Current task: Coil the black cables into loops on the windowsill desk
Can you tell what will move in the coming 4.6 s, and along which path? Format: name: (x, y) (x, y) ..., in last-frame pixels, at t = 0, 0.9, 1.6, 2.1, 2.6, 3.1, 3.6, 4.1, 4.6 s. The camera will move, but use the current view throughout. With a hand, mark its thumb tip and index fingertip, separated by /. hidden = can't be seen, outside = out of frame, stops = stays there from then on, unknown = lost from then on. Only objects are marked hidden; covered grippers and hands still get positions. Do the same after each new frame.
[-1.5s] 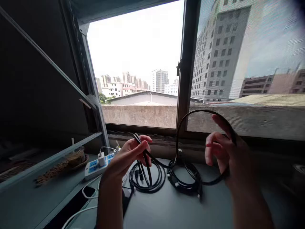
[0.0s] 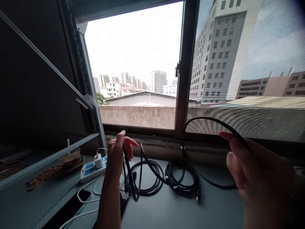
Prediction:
black HDMI cable: (180, 162) (177, 154) (169, 155) (173, 157) (173, 176) (193, 187) (172, 151) (187, 160) (193, 150)
left hand: (126, 132)/(137, 147) (143, 131)/(140, 124) (154, 130)/(151, 127) (166, 133)/(171, 147) (185, 149)/(181, 178) (176, 166)/(169, 139) (160, 133)/(151, 152) (176, 143)/(174, 157) (186, 149)/(193, 163)
right hand: (232, 137)/(222, 132) (229, 134)/(217, 120) (203, 142)/(192, 125) (184, 148)/(176, 145) (171, 184)/(174, 170) (192, 157)/(184, 150) (182, 143)/(180, 142) (195, 143)/(209, 165) (206, 149)/(221, 178)

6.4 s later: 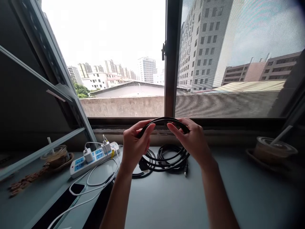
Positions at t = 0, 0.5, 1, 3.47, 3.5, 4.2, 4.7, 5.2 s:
black HDMI cable: (164, 144) (155, 149) (150, 139) (171, 158) stops
black HDMI cable: (139, 165) (139, 165) (139, 165) (139, 165) (139, 165) (136, 163) (126, 144) (136, 137)
left hand: (155, 126)/(155, 123) (141, 123)/(135, 137) (135, 118)/(130, 136) (153, 155)/(151, 157) (153, 157)/(150, 159) (154, 166)/(152, 163) (130, 133)/(128, 133) (146, 122)/(145, 121)
right hand: (170, 124)/(173, 127) (157, 143)/(160, 152) (159, 131)/(159, 115) (185, 138)/(186, 136) (185, 138)/(186, 135) (189, 131)/(188, 129) (190, 130)/(189, 127) (159, 139)/(157, 139)

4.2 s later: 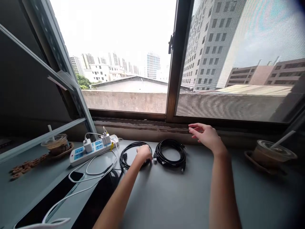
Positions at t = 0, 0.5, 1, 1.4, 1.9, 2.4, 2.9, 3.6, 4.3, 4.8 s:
black HDMI cable: (136, 156) (125, 137) (140, 130) (156, 129) (162, 120) (184, 143) (157, 121) (165, 119) (141, 140) (142, 139)
left hand: (151, 161)/(150, 158) (130, 127)/(128, 127) (148, 116)/(147, 115) (157, 119)/(158, 117) (131, 110)/(133, 126) (162, 139)/(163, 147) (129, 113)/(123, 132) (108, 110)/(111, 123) (106, 112)/(111, 114) (104, 113)/(104, 111)
right hand: (190, 129)/(189, 127) (191, 127)/(190, 125) (159, 134)/(158, 134) (160, 131)/(156, 127) (236, 106)/(217, 109) (272, 110)/(247, 113) (198, 116)/(193, 112) (231, 111)/(223, 113) (185, 139)/(178, 142) (219, 133)/(212, 136)

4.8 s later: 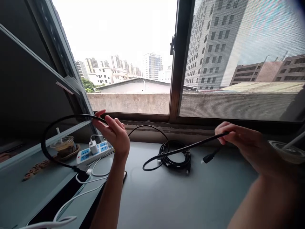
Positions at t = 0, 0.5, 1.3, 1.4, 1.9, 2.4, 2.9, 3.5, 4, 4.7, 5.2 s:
black HDMI cable: (148, 141) (148, 138) (149, 136) (152, 135) (167, 130) (173, 151) (187, 150) (163, 156) (174, 136) (172, 125) (173, 138)
left hand: (109, 115)/(109, 114) (119, 113)/(124, 109) (120, 117)/(129, 113) (121, 116)/(130, 112) (131, 111)/(142, 129) (173, 136)/(164, 118) (178, 181)/(168, 170) (168, 135)/(167, 124) (157, 123)/(155, 135) (150, 119)/(139, 140) (159, 124)/(151, 136)
right hand: (225, 134)/(218, 137) (194, 129)/(191, 134) (165, 127)/(168, 130) (167, 124)/(169, 123) (188, 120)/(188, 108) (179, 132)/(170, 121) (200, 122)/(197, 113) (165, 151)/(160, 122) (186, 126)/(184, 111) (190, 116)/(183, 125) (185, 126)/(183, 126)

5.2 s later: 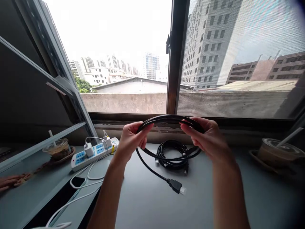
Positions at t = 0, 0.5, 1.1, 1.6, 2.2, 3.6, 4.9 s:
black HDMI cable: (169, 140) (167, 156) (170, 141) (172, 133) (167, 136) (177, 149) (173, 138)
left hand: (154, 126)/(146, 138) (167, 137)/(168, 138) (136, 123)/(142, 129) (126, 120)/(132, 121) (106, 115)/(110, 128) (163, 130)/(164, 139) (114, 124)/(120, 134)
right hand: (182, 127)/(179, 127) (172, 133)/(176, 147) (189, 117)/(186, 125) (202, 113)/(195, 115) (200, 112)/(195, 119) (187, 126)/(178, 121) (234, 113)/(230, 102)

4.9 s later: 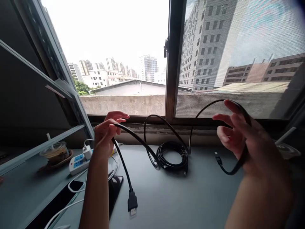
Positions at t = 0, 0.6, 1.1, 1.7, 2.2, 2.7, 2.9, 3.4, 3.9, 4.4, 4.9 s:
black HDMI cable: (172, 139) (162, 142) (169, 146) (182, 130) (164, 142) (170, 141) (169, 135) (165, 142) (175, 140) (176, 132) (167, 121)
left hand: (114, 125)/(120, 135) (102, 124)/(115, 135) (103, 128)/(119, 136) (149, 143)/(144, 145) (167, 147)/(158, 146) (155, 128)/(153, 126) (145, 123)/(141, 143) (142, 125)/(139, 145) (162, 132)/(160, 146) (174, 144)/(178, 168) (150, 121)/(152, 133)
right hand: (229, 114)/(225, 103) (204, 120)/(193, 108) (210, 117)/(190, 112) (221, 119)/(202, 114) (171, 147)/(161, 129) (193, 128)/(186, 131) (187, 128)/(186, 130) (174, 137)/(168, 122) (185, 127)/(175, 121) (186, 128)/(177, 122) (178, 119)/(180, 112)

